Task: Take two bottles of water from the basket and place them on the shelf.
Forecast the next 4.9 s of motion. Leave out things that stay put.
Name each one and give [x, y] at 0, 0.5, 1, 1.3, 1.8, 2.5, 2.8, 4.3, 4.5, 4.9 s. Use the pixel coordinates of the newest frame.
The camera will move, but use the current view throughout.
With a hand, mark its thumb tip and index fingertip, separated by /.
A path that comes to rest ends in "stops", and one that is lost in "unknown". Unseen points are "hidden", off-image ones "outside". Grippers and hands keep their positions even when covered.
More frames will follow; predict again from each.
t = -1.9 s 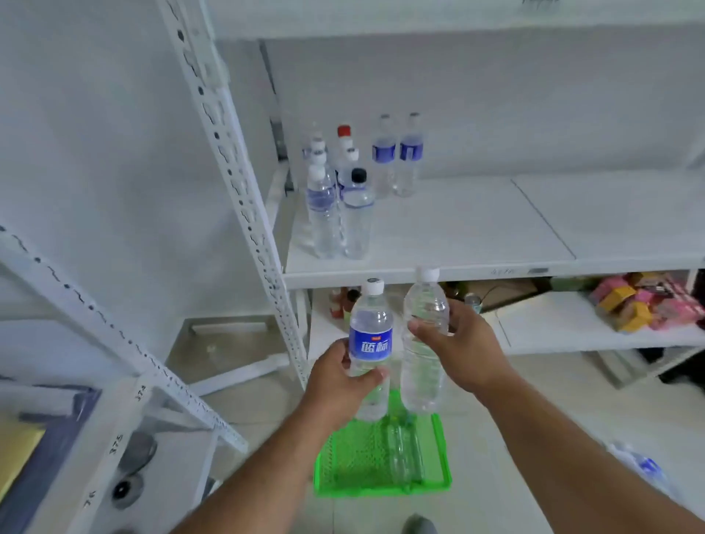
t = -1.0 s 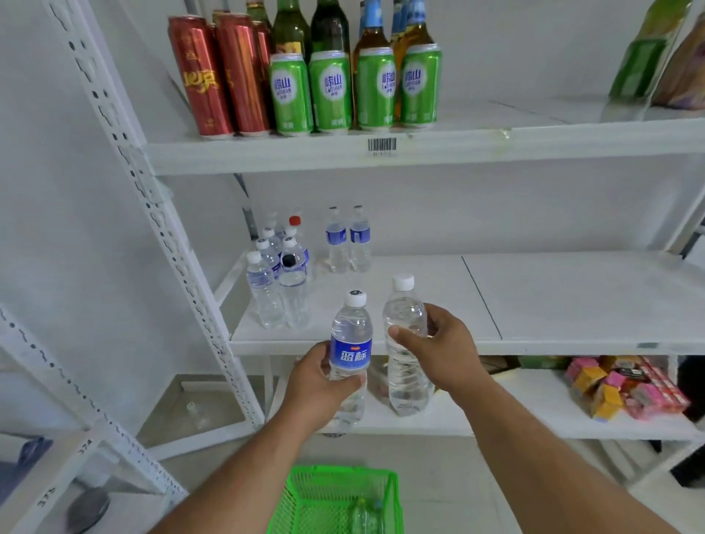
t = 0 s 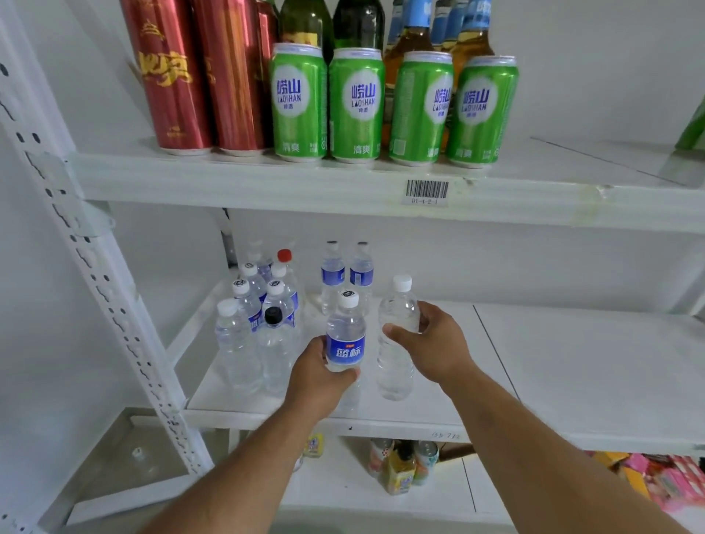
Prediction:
blue-label water bottle with printed white cap: [345, 350] [343, 308] [335, 295] stops
unlabelled water bottle with white cap: [398, 338] [381, 306] [363, 295] stops
left hand: [359, 369]/[339, 341] [354, 327]/[336, 307] [346, 306]/[329, 291] [343, 304]/[326, 288] [343, 311]/[320, 291] [332, 403]/[334, 367] [326, 457]/[332, 412] outside outside outside
right hand: [387, 326]/[397, 312] [371, 295]/[381, 285] [357, 290]/[365, 280] [357, 288]/[363, 285] [356, 295]/[364, 285] [354, 388]/[374, 357] [360, 447]/[378, 402] outside outside outside

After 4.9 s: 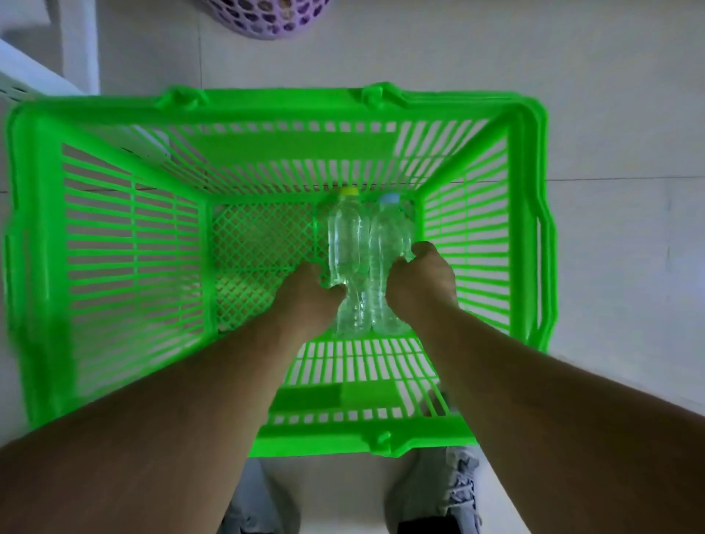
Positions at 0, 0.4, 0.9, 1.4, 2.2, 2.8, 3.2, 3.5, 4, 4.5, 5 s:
water bottle with green cap: [349, 261] [315, 267] [262, 277] hidden hidden hidden hidden hidden hidden hidden hidden
water bottle with light blue cap: [390, 260] [357, 267] [354, 248] hidden hidden hidden hidden hidden hidden hidden hidden
left hand: [346, 285]/[318, 267] [338, 276]/[319, 274] [317, 297]/[300, 280] unknown
right hand: [403, 264]/[414, 250] [346, 237]/[369, 247] [349, 229]/[375, 223] unknown

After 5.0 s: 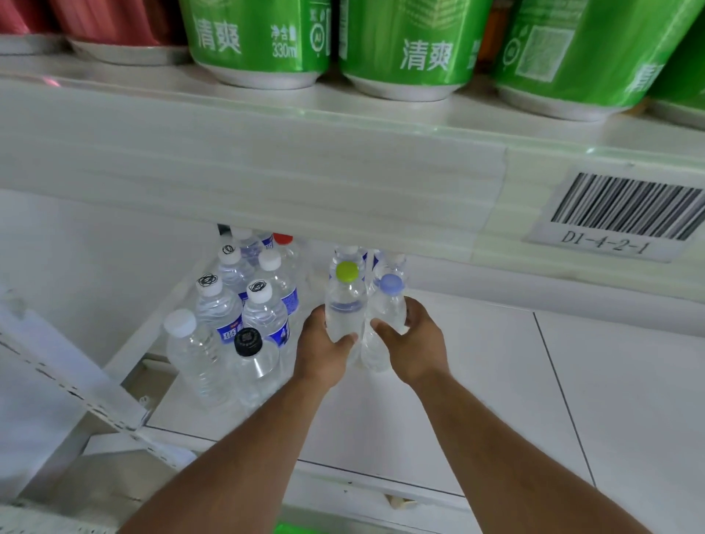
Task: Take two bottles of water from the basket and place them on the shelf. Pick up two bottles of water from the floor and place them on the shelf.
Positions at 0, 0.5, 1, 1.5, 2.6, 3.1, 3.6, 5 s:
left hand: [355, 336]/[336, 310] [351, 335]/[325, 298] [343, 365]/[313, 327] outside/[378, 458] outside outside outside outside
right hand: [377, 320]/[392, 304] [379, 325]/[395, 300] [383, 344]/[421, 319] outside/[438, 483] outside outside outside outside

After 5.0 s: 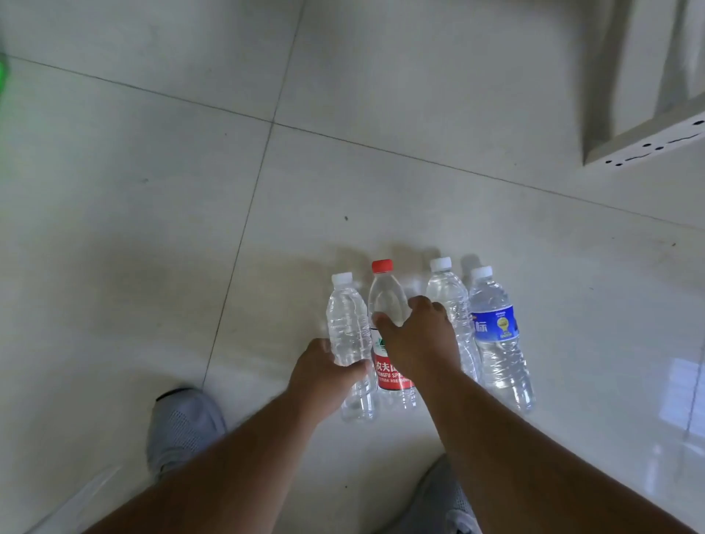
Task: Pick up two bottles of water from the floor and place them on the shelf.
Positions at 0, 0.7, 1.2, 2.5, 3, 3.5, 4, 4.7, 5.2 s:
ribbed clear water bottle with white cap: [350, 346] [292, 317] hidden hidden hidden hidden hidden hidden hidden
water bottle with red cap and red label: [391, 336] [377, 290] hidden hidden hidden hidden hidden hidden hidden
left hand: [371, 362]/[340, 348] [321, 359]/[287, 334] unknown
right hand: [378, 312]/[406, 304] [355, 251]/[391, 252] unknown

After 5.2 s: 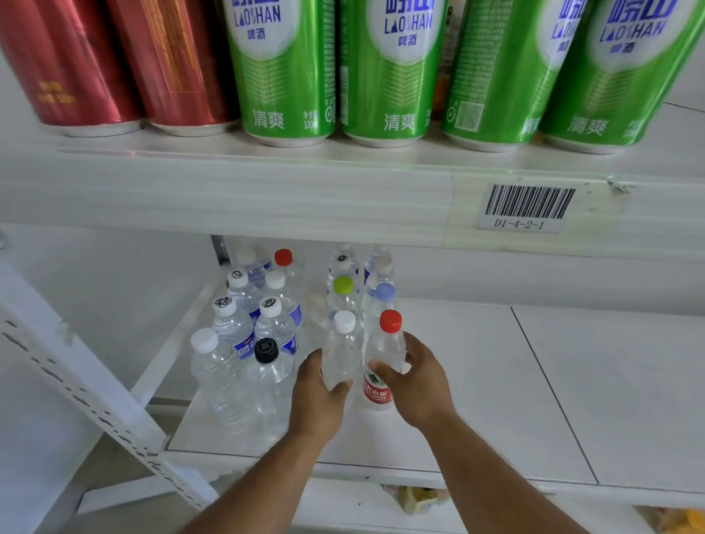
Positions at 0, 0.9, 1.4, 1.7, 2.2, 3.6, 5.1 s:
left hand: [351, 380]/[330, 348] [353, 376]/[325, 338] [366, 437]/[341, 392] [403, 484]/[395, 421] outside outside outside
right hand: [372, 363]/[383, 340] [372, 366]/[383, 337] [391, 400]/[421, 374] [432, 462]/[462, 421] outside outside outside

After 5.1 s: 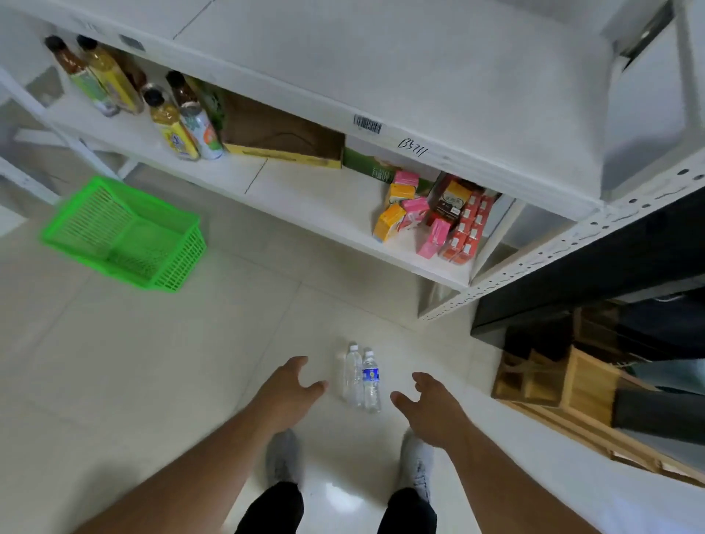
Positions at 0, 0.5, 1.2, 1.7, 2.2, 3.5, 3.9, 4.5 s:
clear label-free water bottle with white cap: [354, 375] [354, 375] [354, 375] [346, 374] [294, 330] outside outside outside
ribbed blue-label water bottle: [371, 381] [371, 381] [370, 380] [369, 372] [347, 315] outside outside outside
left hand: [327, 382]/[304, 357] [355, 382]/[335, 375] [361, 385]/[354, 381] [353, 385]/[345, 380] [307, 351]/[299, 341] outside outside outside
right hand: [392, 391]/[414, 371] [380, 372]/[393, 366] [365, 370]/[370, 377] [366, 363]/[370, 364] [341, 307]/[342, 300] outside outside outside

